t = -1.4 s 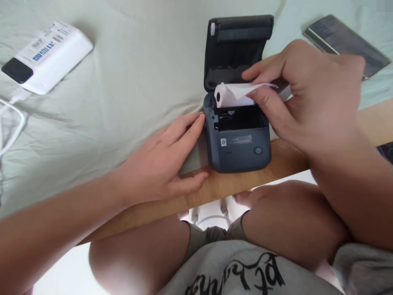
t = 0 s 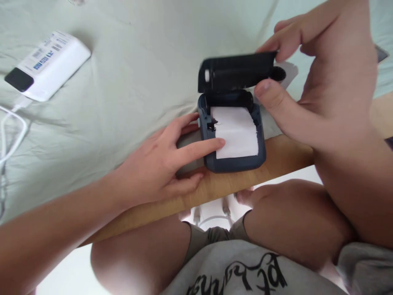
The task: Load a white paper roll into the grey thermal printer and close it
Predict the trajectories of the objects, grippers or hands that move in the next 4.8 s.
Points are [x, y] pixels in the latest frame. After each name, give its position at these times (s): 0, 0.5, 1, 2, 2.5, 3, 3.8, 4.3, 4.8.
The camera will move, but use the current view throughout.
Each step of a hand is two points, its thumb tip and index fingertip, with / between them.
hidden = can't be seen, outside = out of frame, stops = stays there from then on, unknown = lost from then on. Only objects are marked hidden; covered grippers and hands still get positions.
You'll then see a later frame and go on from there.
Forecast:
white paper roll with loose end: [235, 130] [237, 142] stops
thin white paper roll with black core: [279, 78] [279, 78] [279, 78] [279, 78] [279, 78] [279, 78] [279, 152] [287, 78] [269, 83]
left hand: [194, 168]/[225, 142] [195, 169]/[224, 140] [199, 166]/[204, 106] [196, 167]/[207, 118] [198, 176]/[207, 116] [194, 166]/[206, 120] [175, 128]/[153, 146] [175, 146]/[128, 158] [188, 126]/[153, 152]
right hand: [260, 77]/[257, 72] [246, 113]/[243, 111] [237, 114]/[236, 94] [265, 111]/[237, 80] [289, 110]/[261, 98] [248, 108]/[252, 111] [269, 163]/[264, 140] [263, 89]/[270, 65] [271, 96]/[259, 70]

